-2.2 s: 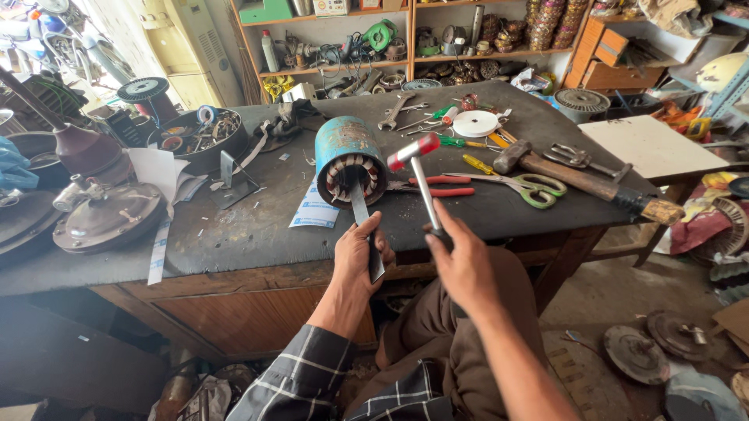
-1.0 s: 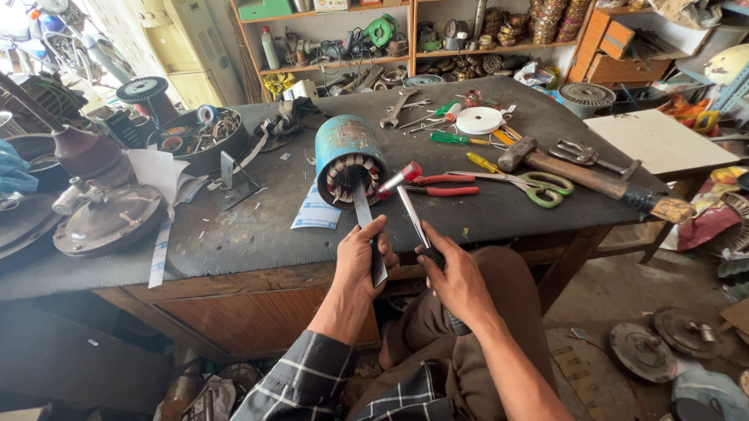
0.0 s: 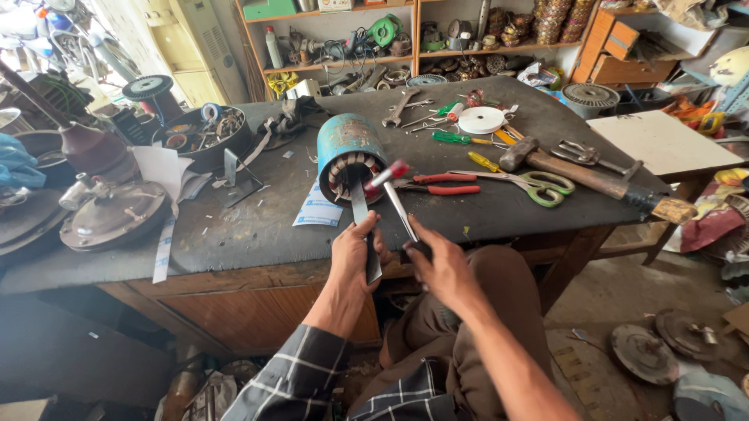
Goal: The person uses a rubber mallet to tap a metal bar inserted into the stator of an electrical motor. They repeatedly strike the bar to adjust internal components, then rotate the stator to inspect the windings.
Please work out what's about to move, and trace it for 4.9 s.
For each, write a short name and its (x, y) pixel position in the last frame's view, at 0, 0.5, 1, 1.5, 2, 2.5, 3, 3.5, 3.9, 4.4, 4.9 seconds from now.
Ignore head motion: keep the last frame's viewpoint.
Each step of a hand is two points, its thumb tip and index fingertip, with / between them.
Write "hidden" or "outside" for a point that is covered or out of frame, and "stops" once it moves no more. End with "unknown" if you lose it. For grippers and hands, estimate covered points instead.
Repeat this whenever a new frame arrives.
red-tipped mallet: (403, 215) (394, 211) (388, 213) (396, 202) (396, 206) (397, 188) (378, 211) (410, 211) (418, 216) (424, 214) (437, 222)
flat metal bar: (364, 227) (361, 230) (355, 236) (352, 241) (352, 235) (347, 237) (346, 251) (354, 240) (359, 231) stops
left hand: (370, 212)/(376, 217) (366, 214)/(374, 220) (361, 222)/(367, 225) (363, 232)/(360, 242) (362, 222)/(360, 233) (359, 225)/(355, 237) (359, 242)/(358, 247) (367, 229)/(365, 237) (370, 220)/(367, 227) (367, 220)/(363, 228) (368, 216)/(369, 222)
right hand: (408, 255)/(408, 219) (401, 250)/(402, 206) (398, 252)/(395, 208) (402, 247)/(402, 202) (407, 252)/(404, 206) (406, 235)/(406, 189) (394, 255)/(388, 212) (418, 259)/(420, 216) (424, 264)/(428, 219) (425, 264)/(435, 219) (434, 269)/(445, 226)

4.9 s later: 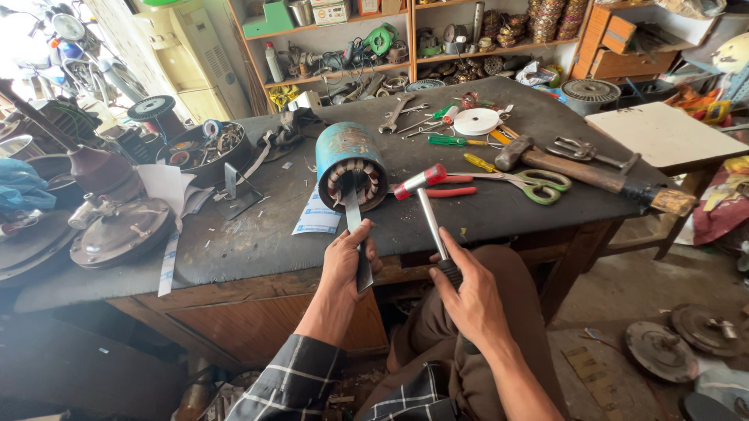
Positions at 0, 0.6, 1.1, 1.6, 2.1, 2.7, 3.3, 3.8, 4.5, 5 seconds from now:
red-tipped mallet: (433, 223) (395, 219) (379, 226) (378, 213) (392, 197) (377, 218) (392, 212) (371, 208) (366, 218) (401, 215)
flat metal bar: (357, 234) (351, 236) (348, 234) (345, 239) (346, 243) (339, 252) (339, 240) (338, 242) (332, 266) (338, 246)
blue motor stator: (350, 166) (341, 167) (333, 169) stops
left hand: (365, 220)/(367, 227) (354, 222)/(363, 226) (349, 220)/(362, 223) (347, 224)/(358, 226) (346, 232)/(357, 234) (341, 245)/(355, 245) (339, 227)/(352, 228) (335, 231)/(349, 229) (334, 263)/(351, 263) (344, 240)/(352, 242)
right hand: (432, 271)/(441, 227) (400, 259)/(403, 213) (388, 266)/(383, 224) (392, 252)/(386, 208) (404, 243)/(401, 200) (393, 264)/(385, 218) (405, 257)/(401, 213) (385, 252)/(376, 205) (385, 263)/(374, 218) (412, 262)/(411, 221)

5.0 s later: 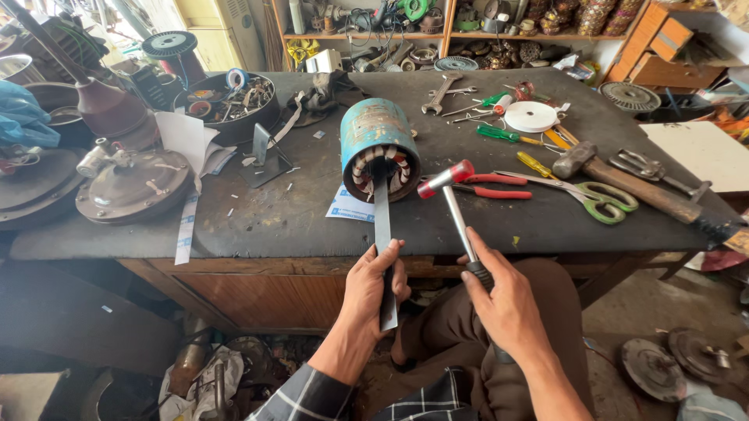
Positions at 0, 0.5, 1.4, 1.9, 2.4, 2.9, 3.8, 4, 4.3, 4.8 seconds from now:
red-tipped mallet: (459, 221) (468, 209) (423, 165) (413, 160) (409, 161) (417, 214) (412, 217) (438, 199) (418, 217) (415, 219)
flat metal bar: (384, 246) (389, 241) (381, 238) (377, 229) (375, 228) (379, 229) (373, 246) (371, 247) (368, 249) (367, 256)
blue motor stator: (379, 150) (390, 151) (373, 153) (369, 156) (365, 155) (358, 152) stops
left hand: (393, 240)/(400, 243) (396, 230)/(406, 235) (388, 229)/(398, 234) (382, 216)/(393, 220) (375, 214)/(390, 220) (380, 216)/(391, 221) (374, 231)/(388, 236) (372, 237)/(387, 242) (368, 242)/(385, 244) (367, 244)/(386, 246)
right hand: (465, 275)/(470, 229) (466, 256)/(478, 205) (429, 211)/(431, 160) (422, 211)/(421, 158) (419, 211)/(415, 160) (427, 269)/(424, 220) (427, 266)/(420, 216) (442, 247)/(452, 196) (436, 270)/(431, 218) (434, 273)/(425, 222)

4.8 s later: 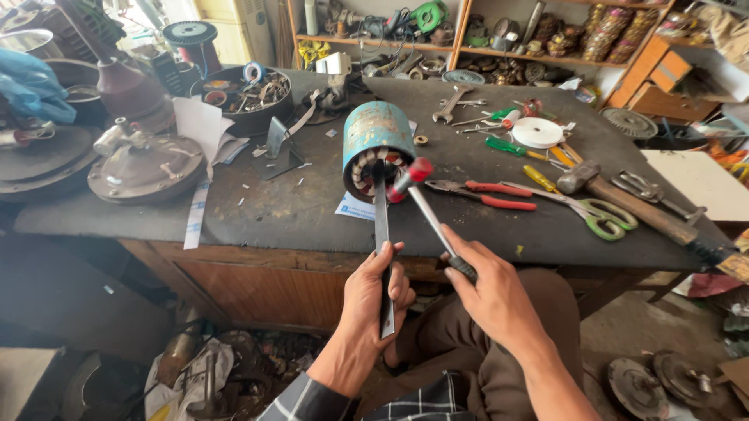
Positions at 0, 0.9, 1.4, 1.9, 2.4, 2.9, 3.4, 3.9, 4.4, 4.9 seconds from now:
red-tipped mallet: (432, 219) (443, 173) (434, 168) (430, 167) (432, 168) (420, 214) (414, 218) (412, 222) (422, 194) (398, 226)
flat metal bar: (383, 251) (385, 245) (384, 235) (380, 230) (380, 229) (373, 233) (371, 231) (367, 238) (359, 245) (352, 262)
left hand: (384, 240)/(401, 244) (390, 238)/(403, 242) (388, 218)/(400, 223) (382, 213)/(396, 219) (383, 209)/(394, 215) (376, 213)/(389, 218) (372, 214)/(387, 217) (366, 223)/(383, 228) (357, 237)/(376, 240) (349, 257)/(369, 257)
right hand: (447, 272)/(442, 222) (445, 221)/(451, 173) (434, 215)/(439, 165) (431, 214)/(436, 166) (437, 220)/(443, 172) (429, 268)/(431, 217) (426, 268)/(420, 218) (422, 268)/(419, 216) (429, 247)/(428, 197) (422, 272)/(407, 223)

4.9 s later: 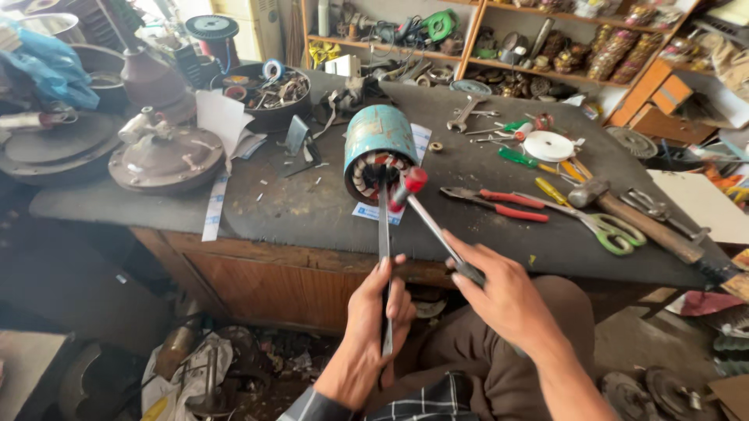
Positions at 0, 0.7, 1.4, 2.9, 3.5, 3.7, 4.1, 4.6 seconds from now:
red-tipped mallet: (435, 229) (528, 291) (525, 291) (458, 126) (432, 116) (432, 114) (468, 148) (477, 193)
flat metal bar: (385, 262) (336, 246) (405, 248) (416, 245) (402, 239) (401, 236) (396, 237) (392, 237)
blue motor stator: (380, 154) (380, 154) (411, 154) (410, 149) (402, 150) stops
left hand: (382, 257)/(402, 258) (332, 309)/(339, 301) (422, 254)/(420, 258) (427, 246)/(429, 251) (420, 246)/(417, 244) (417, 243)/(416, 242) (411, 235)/(409, 240) (405, 239)/(407, 239)
right hand: (457, 276)/(445, 227) (532, 341)/(539, 296) (530, 340)/(536, 297) (454, 161)/(443, 137) (429, 153)/(413, 134) (427, 149)/(414, 130) (466, 181)/(470, 138) (477, 239)/(488, 194)

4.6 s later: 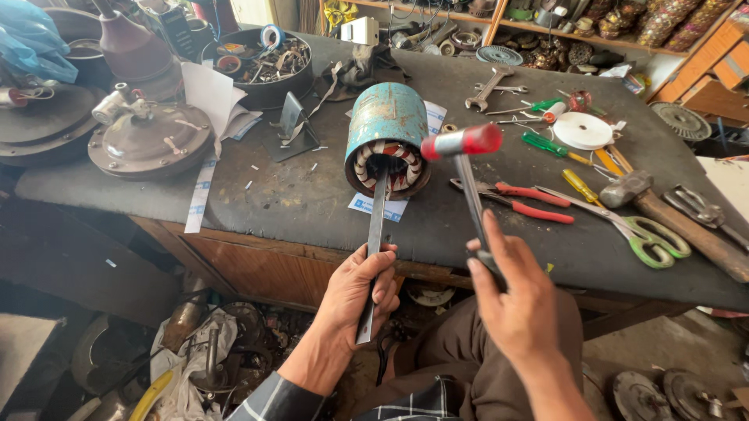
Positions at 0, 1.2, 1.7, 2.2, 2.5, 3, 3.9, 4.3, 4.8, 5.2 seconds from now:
red-tipped mallet: (474, 205) (468, 217) (462, 200) (487, 225) (495, 232) (491, 219) (502, 225) (452, 224) (541, 260) (562, 288)
flat metal bar: (373, 248) (383, 253) (386, 253) (400, 267) (401, 264) (403, 263) (412, 262) (410, 265) (381, 283) (331, 242)
blue motor stator: (387, 140) (387, 140) (392, 139) (387, 138) (392, 140) (401, 140) stops
left hand: (388, 251)/(391, 251) (401, 263)/(399, 260) (405, 262)/(404, 260) (422, 282)/(418, 277) (423, 277)/(419, 273) (426, 275)/(421, 271) (437, 281)/(433, 272) (433, 280)/(430, 268) (390, 336)/(388, 326) (306, 292)/(305, 255)
right hand: (471, 259)/(486, 208) (476, 279)/(484, 229) (463, 257)/(472, 208) (488, 281)/(499, 228) (495, 289)/(506, 238) (487, 274)/(501, 221) (506, 285)/(518, 230) (459, 280)/(461, 227) (537, 320)/(553, 268) (557, 347)/(574, 300)

